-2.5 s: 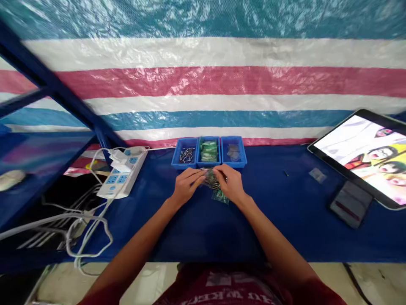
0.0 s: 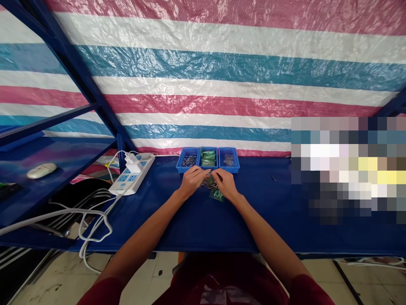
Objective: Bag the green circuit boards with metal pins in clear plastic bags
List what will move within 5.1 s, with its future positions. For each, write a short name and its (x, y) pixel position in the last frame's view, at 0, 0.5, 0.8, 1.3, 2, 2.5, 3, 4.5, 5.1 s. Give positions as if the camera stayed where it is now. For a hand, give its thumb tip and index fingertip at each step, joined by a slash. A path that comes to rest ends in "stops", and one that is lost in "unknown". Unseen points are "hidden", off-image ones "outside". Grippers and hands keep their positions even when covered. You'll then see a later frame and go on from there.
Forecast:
left hand: (208, 176)/(212, 171) (208, 176)/(211, 170) (206, 174)/(208, 172) (205, 173)/(206, 174) (206, 171)/(206, 171) (207, 170)/(207, 172) (209, 174)/(208, 174) (208, 184)/(209, 179) (208, 181)/(210, 182)
right hand: (213, 173)/(211, 178) (213, 173)/(211, 176) (215, 171)/(214, 175) (213, 173)/(212, 175) (215, 171)/(213, 173) (220, 168)/(217, 171) (218, 169)/(215, 172) (212, 180)/(212, 178) (212, 179)/(212, 179)

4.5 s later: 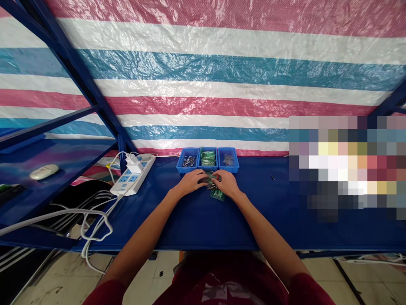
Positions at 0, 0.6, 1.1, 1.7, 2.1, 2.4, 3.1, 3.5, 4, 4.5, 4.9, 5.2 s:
left hand: (208, 184)/(209, 179) (208, 181)/(210, 181) (207, 182)/(208, 177) (203, 172)/(205, 171) (208, 172)/(208, 172) (209, 175)/(205, 180) (210, 178)/(208, 178) (209, 176)/(207, 177) (208, 174)/(207, 177) (209, 175)/(205, 174) stops
right hand: (212, 179)/(212, 178) (212, 179)/(212, 179) (212, 178)/(212, 179) (214, 173)/(212, 172) (212, 173)/(212, 177) (216, 171)/(211, 168) (213, 173)/(212, 173) (213, 173)/(213, 173) (213, 174)/(208, 173) (211, 173)/(212, 177) (211, 173)/(212, 176) (215, 171)/(211, 174)

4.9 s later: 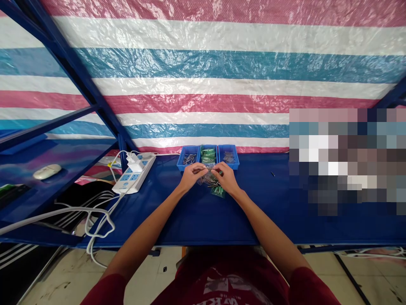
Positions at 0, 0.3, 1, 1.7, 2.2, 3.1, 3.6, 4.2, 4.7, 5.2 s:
small clear plastic bag: (209, 172) (210, 172) (209, 172) (209, 172) (208, 169) (209, 171) (209, 170) (210, 172) (209, 172) (203, 162)
left hand: (209, 171)/(206, 170) (208, 170)/(206, 169) (208, 171)/(208, 170) (207, 169)/(208, 169) (208, 170)/(206, 163) (209, 171)/(208, 165) (207, 169)/(205, 165) (208, 170)/(207, 168) (207, 169)/(206, 168) (200, 161)/(199, 162)
right hand: (212, 170)/(212, 173) (215, 168)/(211, 172) (213, 169)/(212, 172) (213, 169)/(212, 171) (216, 170)/(210, 164) (214, 169)/(213, 174) (214, 172)/(209, 167) (213, 170)/(211, 172) (213, 170)/(213, 173) (217, 166)/(214, 168)

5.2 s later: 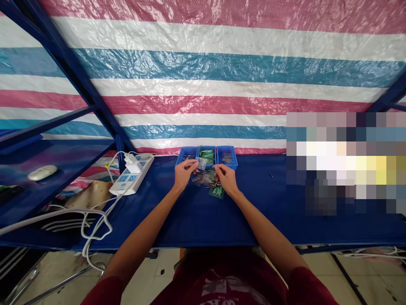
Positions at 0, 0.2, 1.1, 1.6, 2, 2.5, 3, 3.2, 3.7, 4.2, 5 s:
small clear plastic bag: (202, 164) (205, 167) (208, 174) hidden hidden hidden hidden hidden hidden hidden hidden
left hand: (199, 163)/(198, 163) (202, 166)/(200, 166) (203, 170)/(203, 172) (207, 177)/(208, 176) (209, 180)/(209, 179) (211, 189)/(208, 186) (207, 178)/(206, 179) (206, 175)/(205, 177) (204, 172)/(204, 174) stops
right hand: (216, 167)/(212, 170) (213, 168)/(211, 169) (217, 169)/(217, 169) (214, 179)/(215, 179) (215, 183)/(216, 182) (215, 185)/(215, 184) (211, 177)/(213, 178) (210, 174)/(211, 174) (211, 171)/(210, 173) stops

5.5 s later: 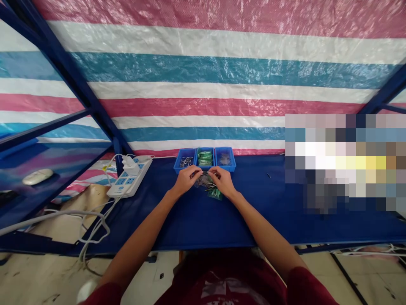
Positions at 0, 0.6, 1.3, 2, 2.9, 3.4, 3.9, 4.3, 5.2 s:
left hand: (202, 172)/(202, 174) (204, 172)/(203, 171) (204, 172)/(202, 169) (204, 173)/(203, 173) (191, 164)/(190, 160) (207, 192)/(204, 191) (200, 187)/(201, 189) (199, 182)/(200, 182) (202, 170)/(201, 175)

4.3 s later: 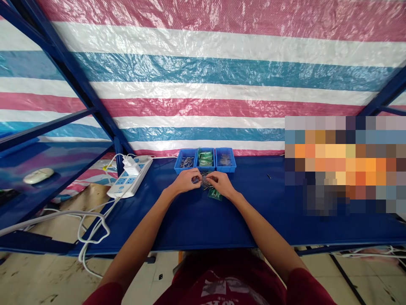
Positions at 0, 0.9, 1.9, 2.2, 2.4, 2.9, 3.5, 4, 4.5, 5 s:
left hand: (199, 182)/(201, 182) (203, 170)/(202, 175) (203, 171)/(206, 169) stops
right hand: (207, 179)/(205, 180) (210, 173)/(209, 175) (213, 170)/(209, 172) (213, 170)/(209, 172) (210, 172)/(208, 173) (207, 177)/(206, 178) (210, 173)/(209, 176) (210, 172)/(208, 176) (215, 169)/(211, 173) (207, 177)/(206, 179)

